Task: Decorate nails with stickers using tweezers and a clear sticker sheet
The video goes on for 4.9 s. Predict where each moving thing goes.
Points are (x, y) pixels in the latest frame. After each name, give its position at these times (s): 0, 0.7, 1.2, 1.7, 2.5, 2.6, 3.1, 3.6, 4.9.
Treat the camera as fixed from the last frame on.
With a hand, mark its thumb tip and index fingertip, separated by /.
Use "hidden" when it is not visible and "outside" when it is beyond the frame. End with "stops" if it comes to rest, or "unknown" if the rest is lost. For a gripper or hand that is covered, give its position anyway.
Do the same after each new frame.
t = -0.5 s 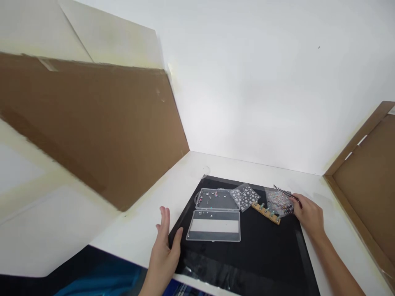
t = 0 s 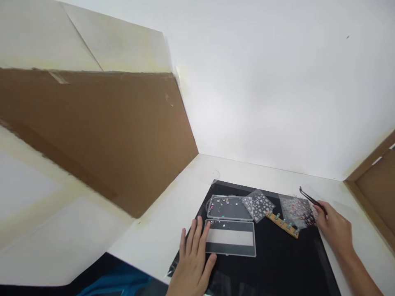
curved metal tweezers: (316, 203) (319, 201) (322, 202) (291, 212) (221, 235) (223, 235) (227, 229) stops
clear sheet with red and white stickers: (258, 205) (258, 206) (253, 175) (245, 178) stops
left hand: (208, 249)/(210, 224) (252, 204)/(250, 194) (246, 176)/(245, 178) (210, 187)/(220, 189) (209, 187)/(214, 173) (211, 189)/(215, 174) stops

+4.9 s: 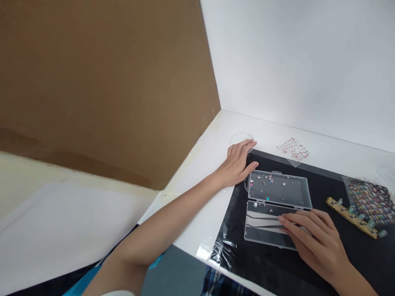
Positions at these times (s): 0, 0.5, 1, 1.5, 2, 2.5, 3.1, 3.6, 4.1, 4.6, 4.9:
curved metal tweezers: (281, 222) (282, 222) (283, 221) (281, 221) (297, 222) outside (394, 218) outside stops
left hand: (256, 163)/(257, 143) (256, 163)/(257, 143) (257, 163)/(257, 143) (257, 163)/(256, 144) (255, 163)/(255, 143) (248, 157)/(250, 142) (245, 157)/(251, 142) stops
right hand: (291, 220)/(278, 220) (292, 220)/(279, 219) (293, 220)/(282, 218) (290, 220)/(280, 219) (307, 221)/(296, 219) outside outside outside outside outside outside

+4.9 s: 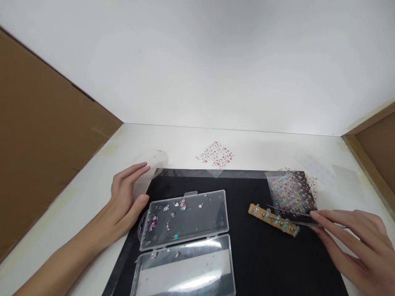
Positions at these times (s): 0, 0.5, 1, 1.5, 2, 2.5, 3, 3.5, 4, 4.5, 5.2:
curved metal tweezers: (310, 220) (311, 219) (322, 217) (324, 201) (323, 196) (327, 192) (334, 192) (348, 207) (196, 285) outside outside
left hand: (145, 189)/(149, 165) (145, 191)/(148, 166) (135, 184)/(134, 169) (133, 180)/(124, 158) (136, 180)/(134, 165) (125, 179)/(136, 165) (115, 190)/(131, 167) (118, 189)/(140, 176) (128, 188)/(146, 183) stops
right hand: (320, 220)/(313, 211) (320, 221)/(309, 212) (330, 217)/(327, 207) (328, 205)/(324, 199) (325, 201)/(321, 195) (329, 200)/(324, 190) (335, 202)/(329, 190) (343, 214)/(341, 209) (219, 273)/(190, 284) outside outside

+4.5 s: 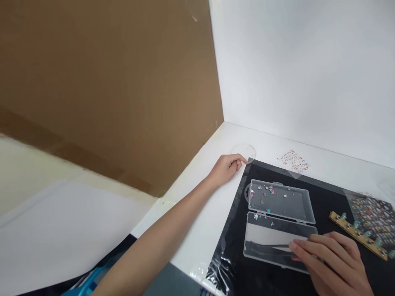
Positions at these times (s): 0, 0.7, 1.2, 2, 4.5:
curved metal tweezers: (291, 249) (287, 245) (285, 256) (284, 256) (286, 247)
right hand: (309, 253)/(292, 250) (298, 249)/(286, 245) (300, 265)/(283, 260) (309, 272)/(283, 259) (308, 256)/(286, 251)

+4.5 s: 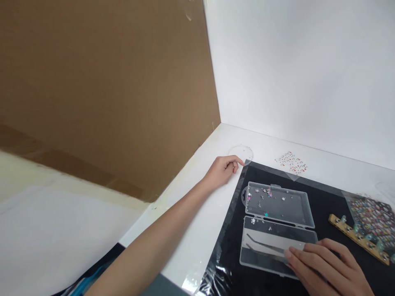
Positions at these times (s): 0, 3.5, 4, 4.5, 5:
curved metal tweezers: (286, 254) hidden hidden outside outside

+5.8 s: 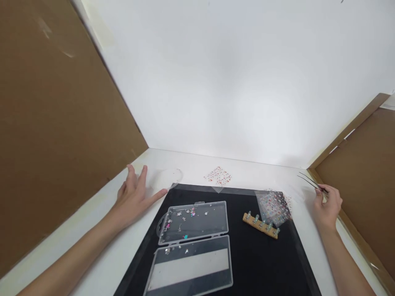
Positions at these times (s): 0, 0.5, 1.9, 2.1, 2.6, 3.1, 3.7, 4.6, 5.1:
curved metal tweezers: (317, 186) (315, 186) (308, 188) (310, 192) (312, 195) stops
clear sheet with red and white stickers: (218, 178) (218, 178) (218, 178) (218, 178) (218, 178) (218, 178) (217, 178) (193, 220) (206, 219)
left hand: (164, 185)/(145, 167) (165, 190)/(151, 168) (163, 187)/(155, 169) (161, 185)/(155, 169) (160, 185)/(155, 171) (165, 190)/(155, 173) (168, 188)/(159, 169) (208, 214)/(204, 211) (216, 228)/(226, 235)
right hand: (311, 187)/(320, 182) (308, 187)/(316, 182) (304, 191)/(309, 189) (305, 192)/(310, 190) (282, 202)/(283, 191) (283, 207)/(280, 197) (220, 178)/(223, 171) (249, 202)/(249, 179) (230, 231)/(230, 212)

